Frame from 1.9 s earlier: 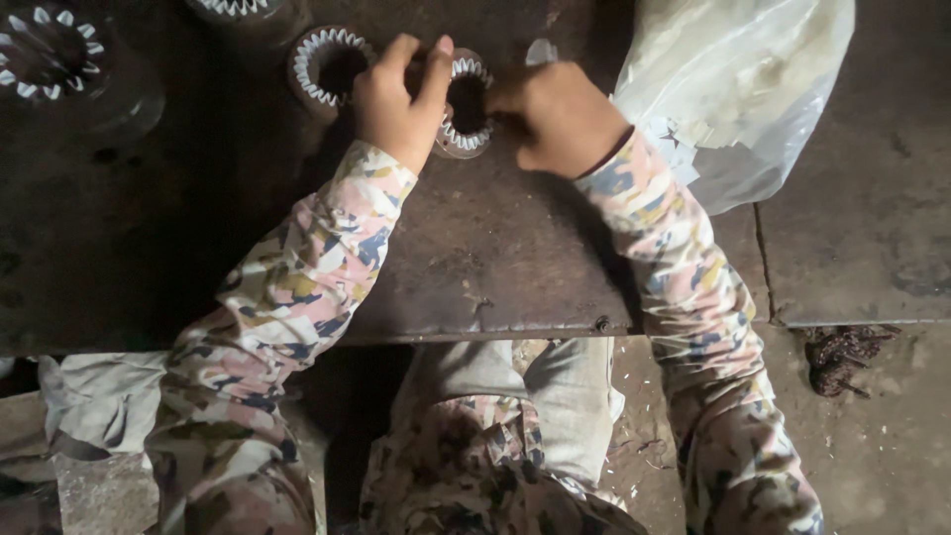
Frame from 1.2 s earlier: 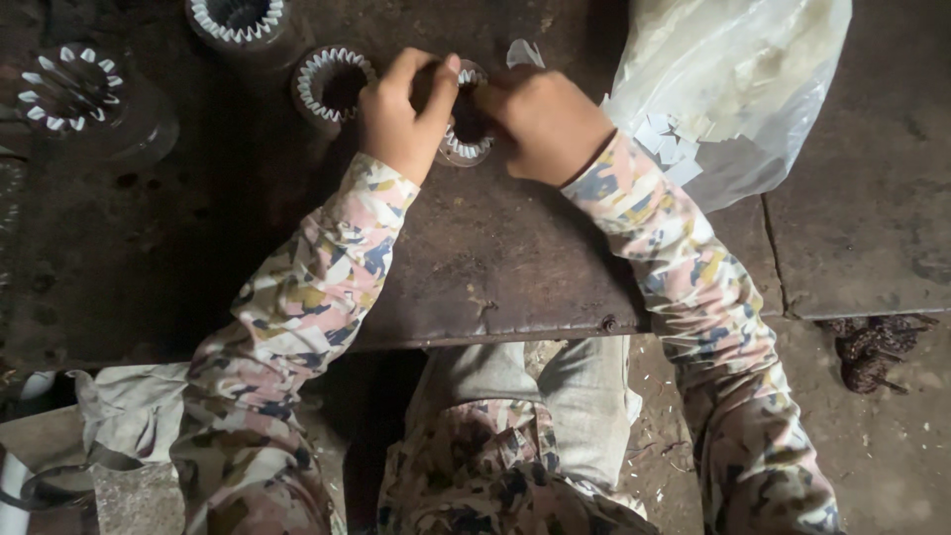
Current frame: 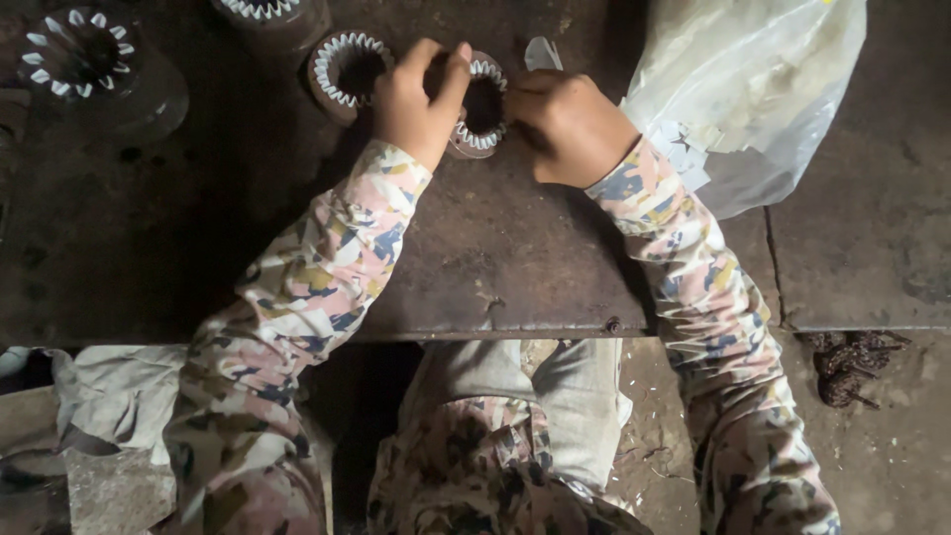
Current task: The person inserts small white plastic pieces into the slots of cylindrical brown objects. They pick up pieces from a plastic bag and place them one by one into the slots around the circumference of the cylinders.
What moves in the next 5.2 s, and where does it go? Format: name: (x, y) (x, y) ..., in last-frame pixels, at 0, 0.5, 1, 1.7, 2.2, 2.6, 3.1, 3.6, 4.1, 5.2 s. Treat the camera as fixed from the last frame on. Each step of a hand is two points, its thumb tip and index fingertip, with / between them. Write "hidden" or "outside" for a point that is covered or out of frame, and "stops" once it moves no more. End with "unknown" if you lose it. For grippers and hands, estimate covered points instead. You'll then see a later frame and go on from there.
brown cylinder with fine white-lined slots: (477, 106) (481, 107) (481, 109) (479, 110) (481, 113) (485, 116) (487, 117) (529, 131) (513, 133) (521, 127)
left hand: (468, 54)/(454, 61) (475, 53)/(462, 64) (478, 57)/(461, 61) (470, 58)/(457, 66) (480, 59)/(470, 70) (485, 62)/(474, 65) (490, 65)/(479, 64) (544, 121)/(529, 93) (505, 177)/(513, 95) (508, 167)/(502, 92)
right hand: (529, 143)/(512, 116) (534, 142)/(513, 121) (526, 148)/(511, 127) (516, 135)/(513, 117) (521, 138)/(524, 119) (528, 139)/(523, 117) (520, 146)/(509, 130) (521, 163)/(513, 56) (520, 169)/(536, 98) (520, 170)/(542, 81)

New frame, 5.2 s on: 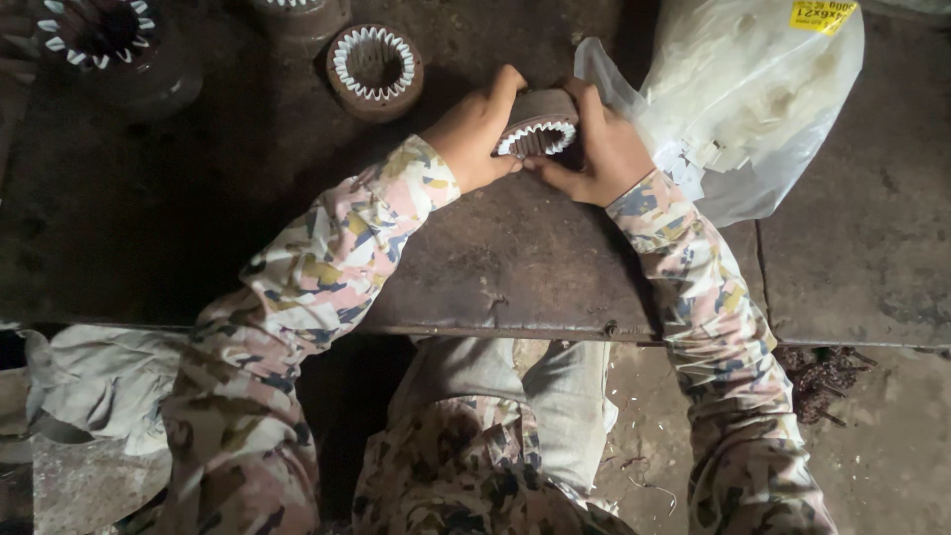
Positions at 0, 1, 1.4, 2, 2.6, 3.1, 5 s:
brown cylinder with fine white-lined slots: (538, 125) (542, 125) (537, 125) (537, 127) (543, 125) (542, 127) (563, 124)
left hand: (521, 164)/(521, 88) (524, 159)/(523, 83) (520, 158)/(524, 88) (519, 158)/(512, 78) (524, 161)/(520, 81) (525, 166)/(521, 89) (549, 152)/(552, 70)
right hand: (534, 168)/(564, 80) (535, 172)/(567, 82) (534, 169)/(565, 84) (535, 171)/(569, 82) (537, 167)/(568, 82) (542, 166)/(565, 86) (556, 10)/outside

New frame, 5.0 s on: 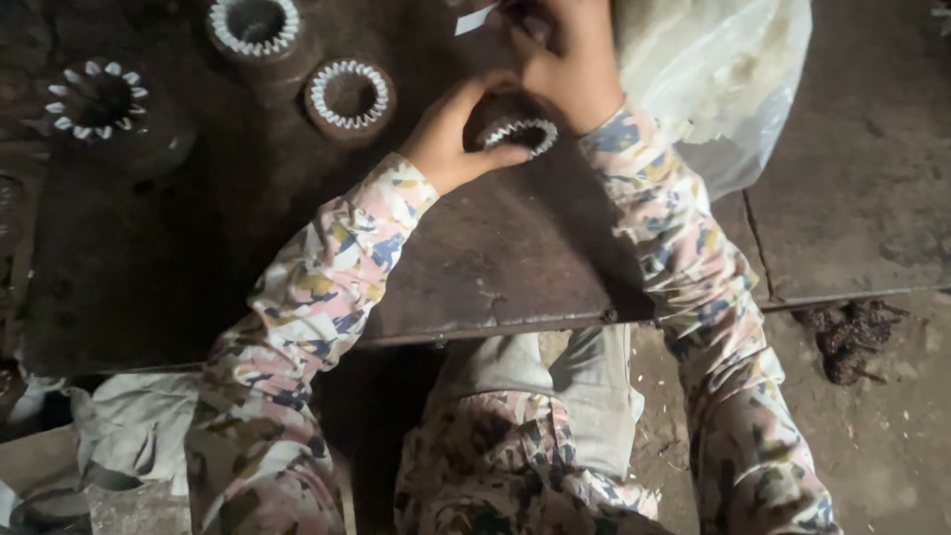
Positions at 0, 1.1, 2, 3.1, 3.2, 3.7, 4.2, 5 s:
brown cylinder with fine white-lined slots: (514, 126) (545, 136) (545, 136) (536, 122) (527, 114) (498, 111) stops
small white plastic piece: (474, 21) (476, 45) (465, 55) (506, 1) (511, 5) (520, 143) hidden hidden
left hand: (520, 155)/(508, 79) (455, 61)/(453, 38) (443, 62)/(415, 62) (534, 141)/(521, 98) (526, 123)/(512, 76) (490, 99)/(474, 66) (482, 90)/(459, 83) (496, 105)/(485, 58)
right hand: (497, 24)/outside (508, 47)/(511, 32) (486, 82)/(482, 40) (507, 27)/outside (518, 36)/(530, 7) (525, 158)/(525, 141) (526, 146)/(528, 133) (524, 148)/(524, 131)

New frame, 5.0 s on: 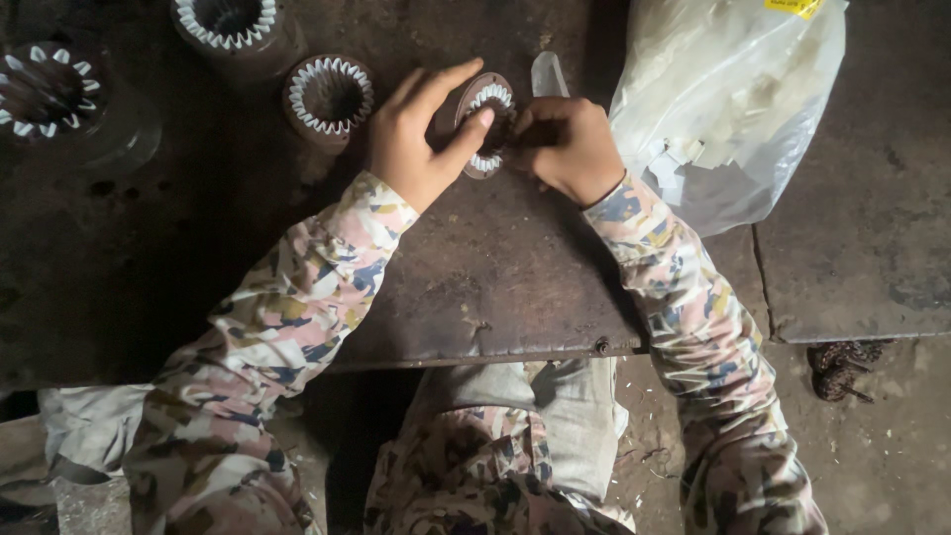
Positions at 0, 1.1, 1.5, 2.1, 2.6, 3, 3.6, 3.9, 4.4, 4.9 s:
brown cylinder with fine white-lined slots: (483, 125) (472, 126) (488, 126) (482, 125) (491, 128) (495, 137) (512, 149) (522, 156) (519, 156) (531, 150)
left hand: (485, 112)/(475, 60) (476, 110)/(469, 57) (480, 113)/(477, 57) (478, 112)/(472, 58) (489, 120)/(490, 60) (491, 123)/(495, 64) (501, 141)/(512, 81) (502, 191)/(521, 97) (501, 190)/(501, 90) (500, 186)/(505, 96)
right hand: (516, 157)/(516, 138) (523, 169)/(509, 147) (528, 176)/(509, 149) (522, 159)/(520, 138) (519, 156)/(515, 137) (520, 158)/(516, 144) (511, 169)/(540, 92) (520, 188)/(522, 84) (520, 188)/(534, 103) (517, 184)/(535, 102)

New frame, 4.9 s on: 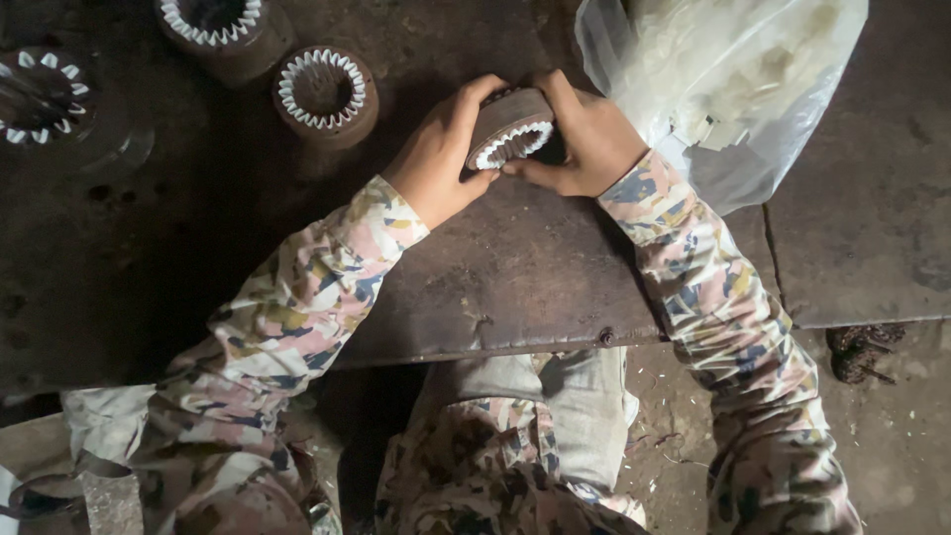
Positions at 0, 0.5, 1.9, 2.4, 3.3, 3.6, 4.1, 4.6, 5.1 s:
brown cylinder with fine white-lined slots: (511, 131) (495, 127) (512, 133) (466, 85) (466, 85) (466, 85) (549, 70) (587, 37) (456, 90)
left hand: (495, 172)/(495, 77) (505, 166)/(494, 71) (475, 127)/(480, 57) (463, 118)/(465, 84) (434, 109)/(453, 49) (432, 104)/(454, 47) (481, 103)/(496, 51) (566, 37)/outside (481, 47)/outside
right hand: (513, 169)/(527, 83) (521, 170)/(521, 77) (564, 111)/(542, 66) (561, 111)/(534, 65) (556, 110)/(535, 61) (555, 110)/(531, 65) (574, 99)/(571, 30) (607, 81)/(601, 50) (609, 81)/(608, 67)

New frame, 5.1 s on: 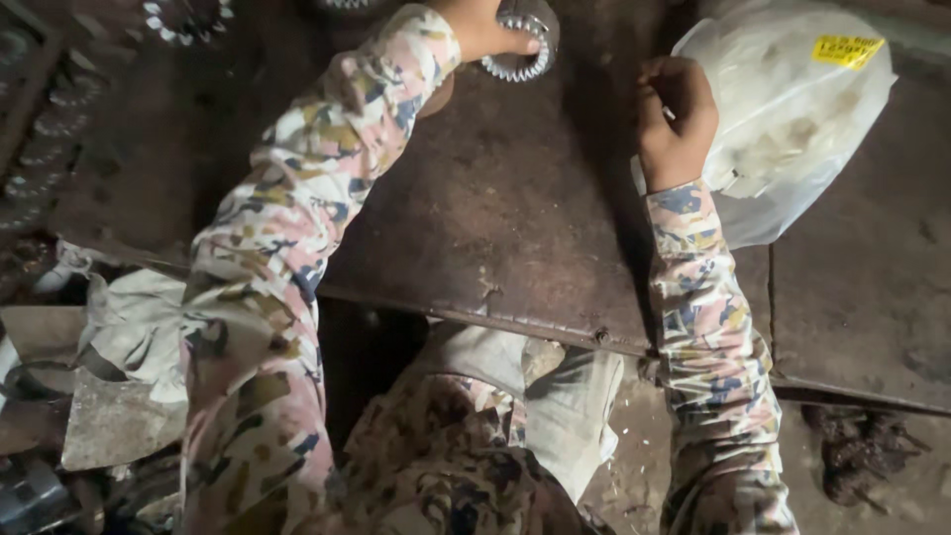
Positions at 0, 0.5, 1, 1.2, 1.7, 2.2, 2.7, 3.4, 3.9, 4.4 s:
brown cylinder with fine white-lined slots: (520, 40) (527, 58) (431, 40) (423, 51) (434, 44) (416, 59) stops
brown cylinder with wide white-lined slots: (189, 16) (189, 16) (189, 16) (189, 16) (189, 16) (189, 16) (232, 19) (533, 189) (540, 175) (587, 166)
left hand: (538, 46)/(520, 1) (547, 40)/(512, 10) (427, 89)/(425, 40) (427, 97)/(425, 54) (430, 98)/(429, 54) (377, 26)/outside (282, 65)/(241, 34) (551, 182)/(558, 174) (557, 195)/(560, 171) (583, 194)/(573, 191)
right hand: (648, 89)/(650, 75) (637, 102)/(636, 95) (640, 89)/(642, 85) (641, 89)/(643, 82) (643, 89)/(641, 83) (635, 95)/(635, 88) (624, 100)/(622, 89) (614, 112)/(614, 99) (736, 90)/(732, 80) (689, 183)/(704, 151)

